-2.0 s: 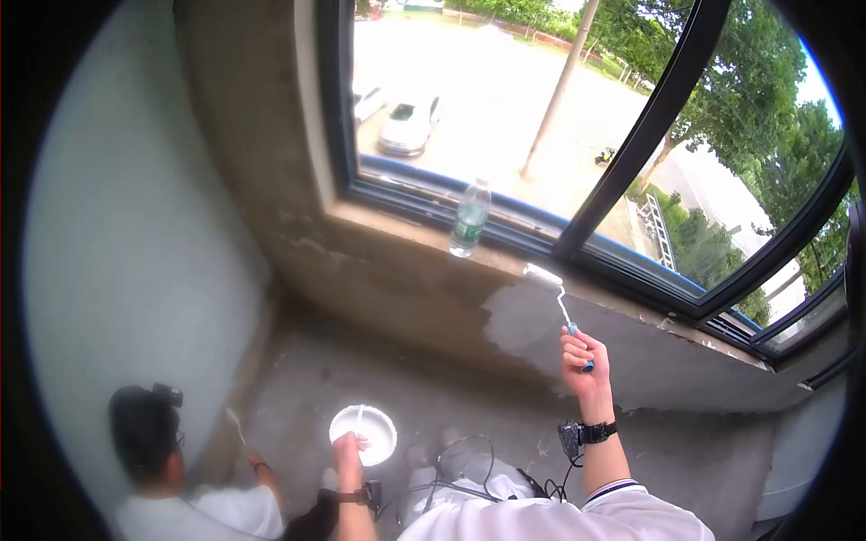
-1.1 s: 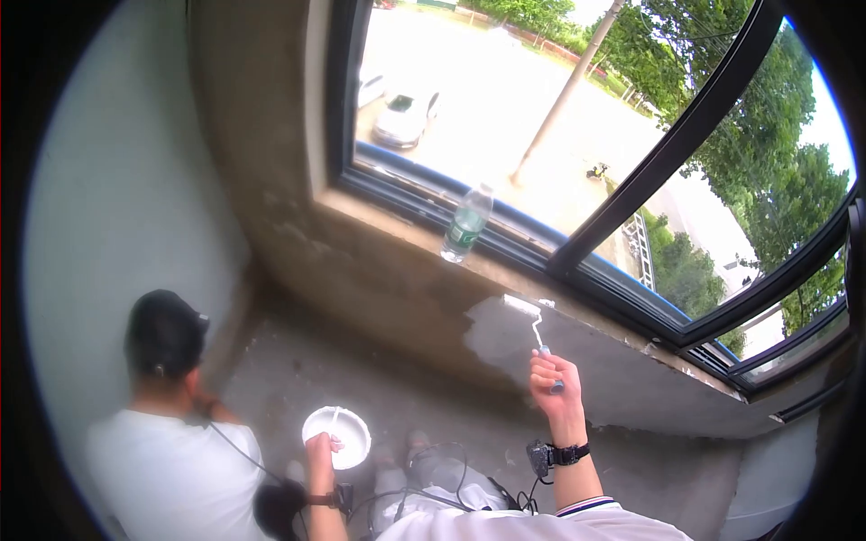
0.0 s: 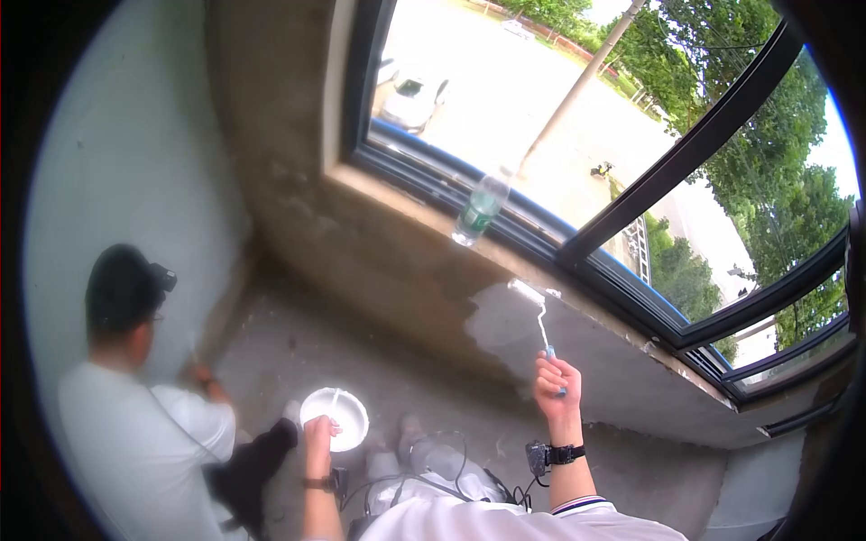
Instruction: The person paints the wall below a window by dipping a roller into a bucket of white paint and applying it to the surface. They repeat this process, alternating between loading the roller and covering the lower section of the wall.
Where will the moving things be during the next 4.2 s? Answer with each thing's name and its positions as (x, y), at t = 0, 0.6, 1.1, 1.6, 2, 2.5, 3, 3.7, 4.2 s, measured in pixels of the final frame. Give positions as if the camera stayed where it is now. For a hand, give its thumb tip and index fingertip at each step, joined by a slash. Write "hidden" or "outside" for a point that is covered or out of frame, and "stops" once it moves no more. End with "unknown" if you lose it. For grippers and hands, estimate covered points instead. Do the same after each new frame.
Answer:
small paint roller with blue handle: (543, 329) (529, 322) (514, 307) (491, 314) (513, 316) (519, 319) (462, 322) (487, 330) (494, 328)
left hand: (326, 423)/(335, 429) (323, 426)/(332, 431) (325, 425)/(333, 431) (327, 424)/(335, 430) (328, 430)/(337, 435) (335, 428)/(343, 432) (338, 435)/(344, 439) (334, 425)/(342, 428) (330, 423)/(337, 428)
right hand: (554, 358)/(550, 355) (541, 343)/(537, 343) (523, 319)/(527, 328) (501, 321)/(506, 329) (542, 335)/(534, 335) (542, 329)/(541, 332) (480, 326)/(486, 332) (502, 341)/(498, 340) (512, 335)/(515, 342)

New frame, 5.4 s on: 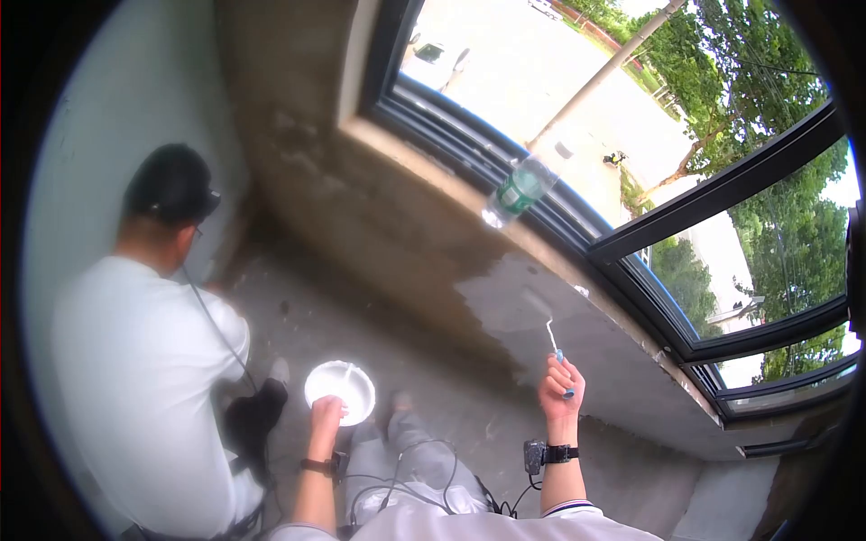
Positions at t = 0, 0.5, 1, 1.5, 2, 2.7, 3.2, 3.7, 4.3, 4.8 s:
small paint roller with blue handle: (552, 337) (536, 342) (550, 344) (538, 328) (524, 298) (557, 335) (572, 324) (521, 331) (497, 333) (516, 340)
small white paint bucket: (340, 392) (338, 394) (345, 379) (351, 386) (352, 385) (354, 392) (354, 397) (348, 396) (347, 393) (362, 397)
left hand: (337, 401)/(344, 407) (339, 396)/(345, 401) (344, 384)/(352, 390) (348, 388)/(354, 394) (341, 389)/(349, 396) (343, 400)/(349, 403) (344, 404)/(348, 408) (333, 403)/(340, 413) (332, 409)/(336, 416) (345, 407)/(351, 411)
right hand: (566, 359)/(562, 358) (545, 359)/(540, 366) (562, 360)/(560, 369) (534, 325)/(538, 344) (508, 277)/(504, 289) (555, 356)/(551, 365) (564, 344)/(573, 360) (513, 341)/(522, 350) (491, 339)/(499, 349) (515, 354)/(519, 360)

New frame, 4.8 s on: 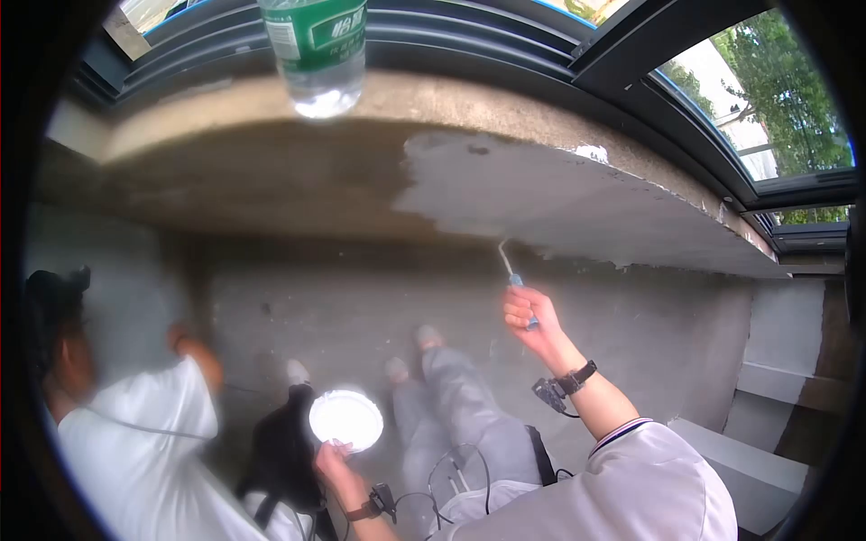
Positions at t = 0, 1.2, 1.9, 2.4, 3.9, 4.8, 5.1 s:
small paint roller with blue handle: (507, 262) (471, 321) (427, 329) (474, 317) (478, 301) (489, 306) (494, 318)
small white paint bucket: (345, 421) (358, 396) (345, 377) (358, 342) stops
left hand: (332, 444)/(341, 445) (355, 417)/(360, 419) (345, 390)/(350, 391) (355, 345)/(361, 347) (358, 337)/(358, 336) (362, 332)/(361, 331) (357, 325)/(355, 320)
right hand: (513, 286)/(522, 294) (482, 344)/(478, 345) (439, 346)/(435, 348) (485, 331)/(479, 338) (486, 328)/(483, 325) (492, 330)/(488, 334) (501, 341)/(499, 337)

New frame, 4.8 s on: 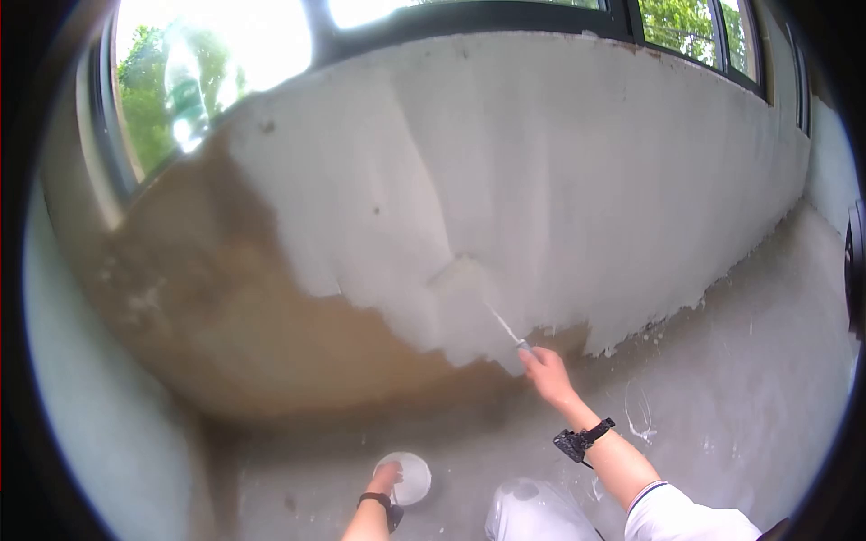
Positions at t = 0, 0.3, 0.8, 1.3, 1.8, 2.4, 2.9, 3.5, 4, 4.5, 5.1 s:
small paint roller with blue handle: (499, 319) (413, 212) (488, 277) (464, 207) (545, 333) (570, 273) (600, 207) (553, 370) (519, 240) (510, 283) (515, 334)
left hand: (399, 466)/(400, 467) (388, 454)/(388, 454) (341, 457)/(342, 458) (349, 435)/(352, 429) (349, 438)/(353, 432) (353, 435)/(357, 426) (355, 431)/(359, 422) (360, 429)/(364, 420) (358, 423)/(361, 416) (318, 473)/(325, 467) (314, 481)/(313, 473)
right hand: (523, 350)/(530, 369) (454, 250)/(475, 278) (511, 319)/(519, 336) (487, 253)/(494, 282) (556, 365)/(556, 383) (585, 310)/(579, 328) (609, 251)/(601, 271) (564, 396)/(565, 409) (546, 278)/(545, 300) (521, 322)/(525, 342) (524, 366)/(524, 385)

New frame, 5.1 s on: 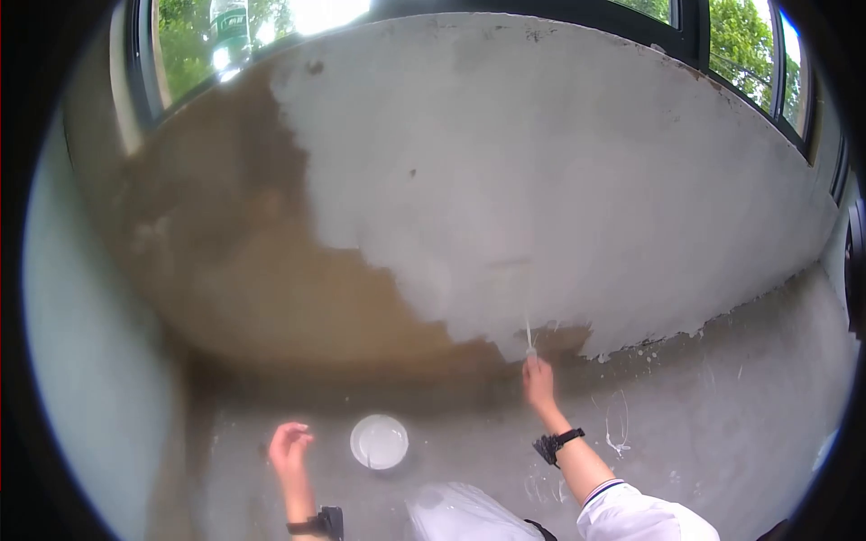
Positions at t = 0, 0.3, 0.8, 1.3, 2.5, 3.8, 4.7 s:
small paint roller with blue handle: (528, 322) (534, 274) (530, 382) (521, 384) (540, 363) (567, 352) (564, 362)
left hand: (303, 440)/(304, 432) (297, 439)/(298, 431) (299, 433)/(302, 425) (303, 427)/(306, 420) (324, 423)/(327, 417) (325, 420)/(329, 416) (324, 438)/(327, 434)
right hand: (531, 356)/(527, 374) (543, 313)/(537, 334) (537, 405)/(536, 421) (526, 392)/(531, 397) (555, 376)/(553, 386) (580, 355)/(571, 363) (567, 363)/(559, 366)

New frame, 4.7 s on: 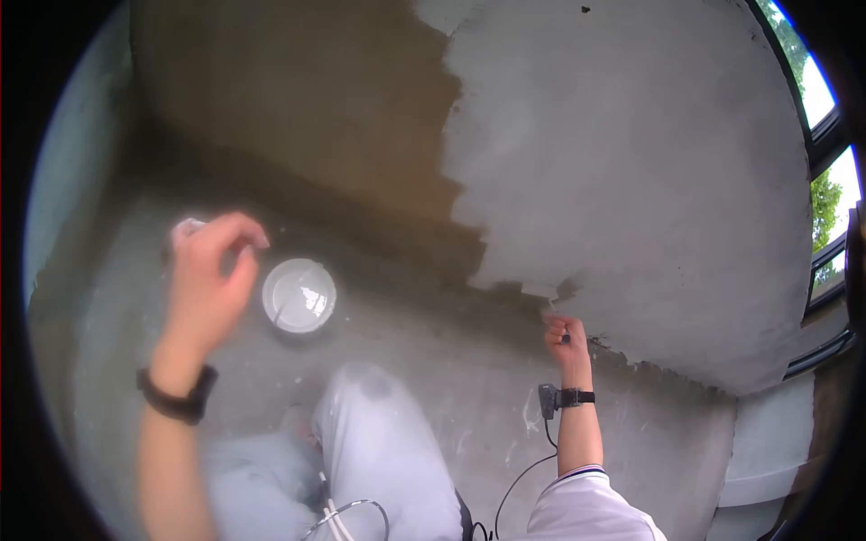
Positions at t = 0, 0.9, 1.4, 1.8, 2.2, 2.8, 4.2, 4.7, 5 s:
small paint roller with blue handle: (555, 310) (521, 305) (510, 300) (602, 298) (556, 308) (610, 313) (581, 315) (608, 321) (597, 310)
left hand: (243, 252)/(250, 247) (233, 246)/(239, 243) (225, 238)/(233, 234) (233, 247)/(237, 246) (217, 257)/(222, 256) (194, 259)/(196, 258) (364, 254)/(365, 255) (387, 217)/(388, 218) (329, 222)/(335, 222)
right hand: (557, 313)/(547, 311) (534, 308)/(520, 304) (525, 304)/(517, 301) (619, 320)/(611, 314) (570, 305)/(574, 308) (622, 318)/(615, 316) (586, 313)/(590, 319) (611, 318)/(613, 322) (605, 322)/(607, 327)

